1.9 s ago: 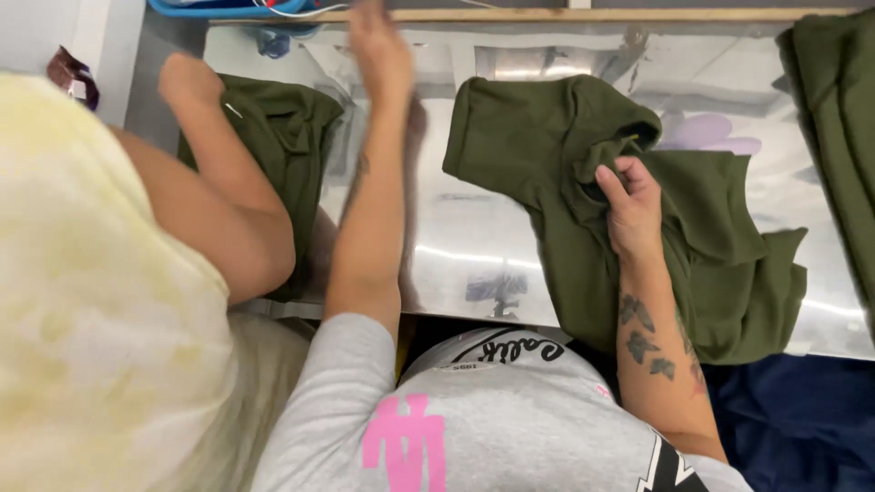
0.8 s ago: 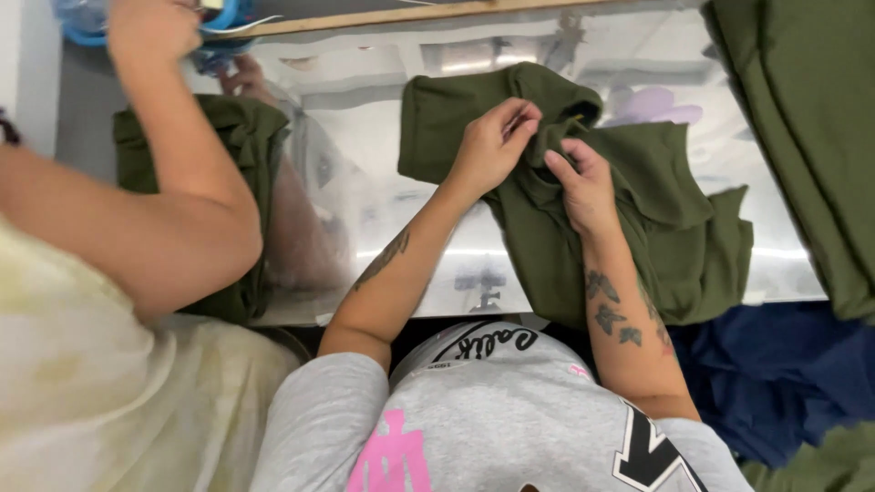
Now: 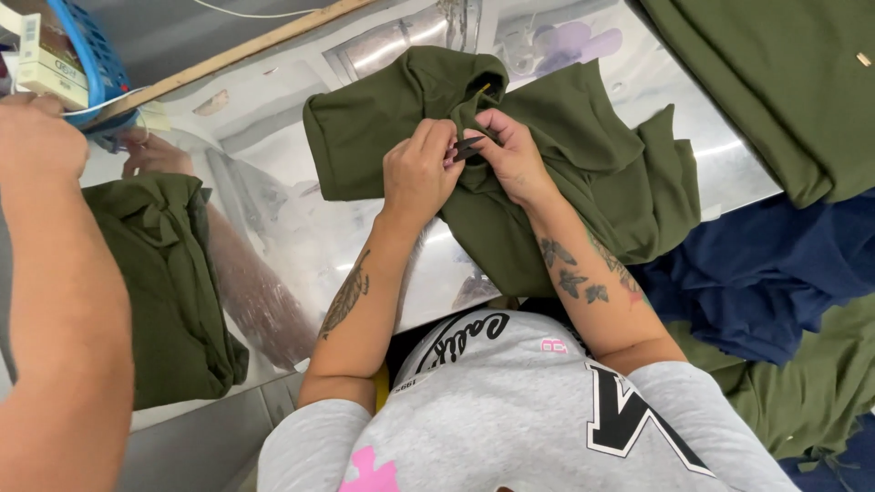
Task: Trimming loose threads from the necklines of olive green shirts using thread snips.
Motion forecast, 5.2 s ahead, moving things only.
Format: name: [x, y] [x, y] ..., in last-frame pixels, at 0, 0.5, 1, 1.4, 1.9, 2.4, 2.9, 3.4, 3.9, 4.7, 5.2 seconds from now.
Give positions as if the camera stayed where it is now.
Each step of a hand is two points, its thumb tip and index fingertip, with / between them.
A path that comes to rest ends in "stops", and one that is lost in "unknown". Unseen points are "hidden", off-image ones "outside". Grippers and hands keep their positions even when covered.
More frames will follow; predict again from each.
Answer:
black thread snips: [465, 148] [451, 123] [466, 129] [467, 127] [435, 143] [452, 143] [443, 146] [439, 139] [434, 131] [468, 127] [466, 124]
left hand: [451, 144]/[451, 144] [455, 136]/[453, 110] [461, 140]/[463, 115] [462, 140]/[464, 115] [458, 132]/[459, 126] [453, 141]/[453, 138] [452, 130]/[460, 129] [445, 138]/[448, 136] [451, 129]/[446, 107] [469, 139]/[470, 114] [465, 135]/[468, 111]
right hand: [466, 131]/[471, 130] [480, 118]/[472, 119] [483, 120]/[473, 120] [482, 121]/[472, 119] [471, 130]/[470, 124] [471, 126]/[474, 122] [470, 126]/[472, 124] [466, 127]/[463, 125] [480, 120]/[472, 116] [488, 119]/[477, 115] [488, 121]/[476, 109]

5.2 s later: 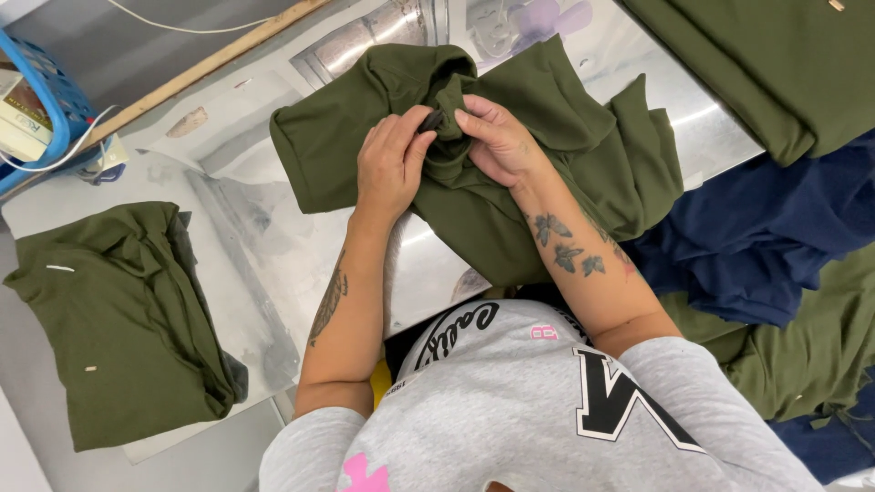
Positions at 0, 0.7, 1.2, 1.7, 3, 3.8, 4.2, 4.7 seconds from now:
black thread snips: [431, 122] [424, 120] [421, 117] [414, 147] [433, 127] stops
left hand: [431, 133]/[431, 107] [429, 129]/[432, 105] [421, 126]/[420, 106] [423, 132]/[428, 130] [438, 136]/[433, 110] stops
right hand: [455, 115]/[442, 104] [457, 116]/[444, 110] [453, 117]/[447, 115] [442, 130]/[452, 121] [456, 112]/[444, 109] [455, 111]/[446, 113] stops

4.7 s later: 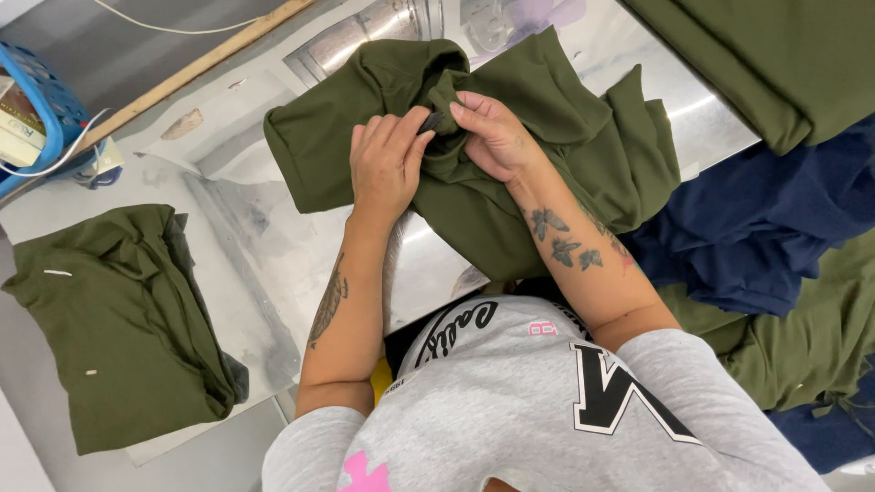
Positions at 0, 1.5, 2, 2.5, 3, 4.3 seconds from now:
olive green T-shirt: [480, 153] [483, 153] [483, 153] [467, 209] [493, 134] [504, 148]
black thread snips: [428, 123] [431, 122] [386, 116] [352, 112] [266, 152] [307, 183]
left hand: [431, 133]/[429, 108] [434, 134]/[433, 110] [407, 120]/[395, 95] [355, 121]/[346, 110] [296, 152]/[272, 154] [347, 188]/[342, 164]
right hand: [448, 108]/[441, 112] [449, 111]/[438, 111] [444, 123]/[431, 115] [447, 193]/[463, 196] [396, 201]/[388, 154] [439, 136]/[414, 136]

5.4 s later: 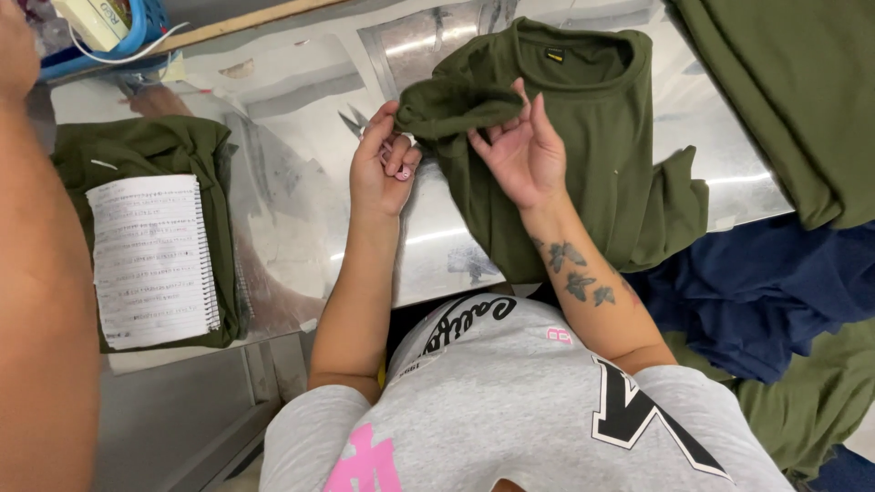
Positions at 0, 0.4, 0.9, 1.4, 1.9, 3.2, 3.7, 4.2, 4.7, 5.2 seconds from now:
olive green T-shirt: [563, 157] [562, 157] [551, 157] [517, 111] [507, 103] [519, 108] [533, 114] [545, 118] [611, 121] [610, 140]
black thread snips: [360, 127] [338, 105] [398, 47] [443, 3] [473, 113] [336, 89] [410, 112] hidden hidden hidden
left hand: [390, 119]/[394, 107] [381, 113]/[374, 83] [534, 165]/[540, 129] [452, 11]/outside [493, 116]/[485, 104] [363, 63]/[355, 64] [429, 96]/[421, 83] [450, 52]/[456, 49] outside outside
right hand: [537, 98]/[519, 88] [515, 127]/[509, 124] [659, 191]/[685, 204] [508, 161]/[535, 133] [574, 114]/[586, 106] [488, 92]/[522, 55] [497, 92]/[528, 49] [566, 85]/[567, 73] [579, 81]/[588, 90] [586, 76]/[581, 77]

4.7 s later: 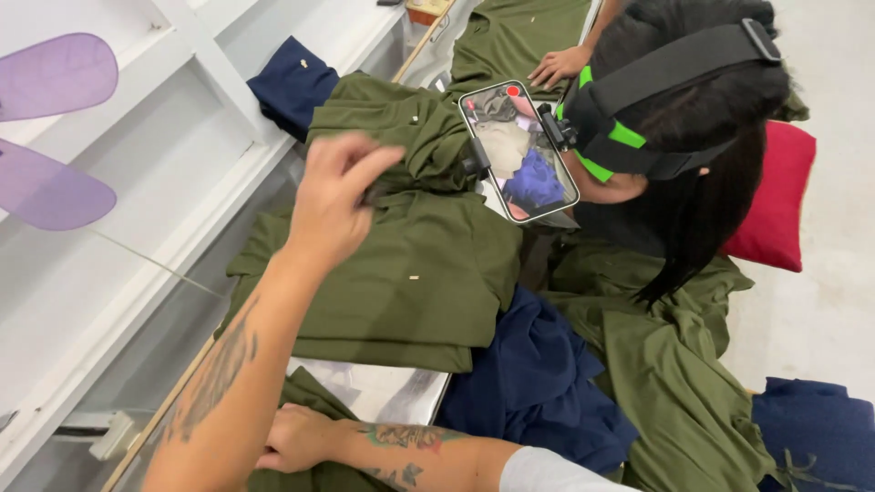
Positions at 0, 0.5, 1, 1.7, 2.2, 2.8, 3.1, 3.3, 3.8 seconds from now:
olive green T-shirt: [312, 444] [333, 444] [322, 469] outside outside outside outside outside outside
left hand: [344, 199]/[393, 158] [479, 90]/[522, 89] [346, 208]/[399, 158] outside outside outside outside outside outside
right hand: [252, 463]/[271, 454] [259, 451]/[264, 445] [259, 450]/[257, 448] [264, 446]/[266, 432] [256, 446]/[267, 429] outside/[217, 486] outside outside outside

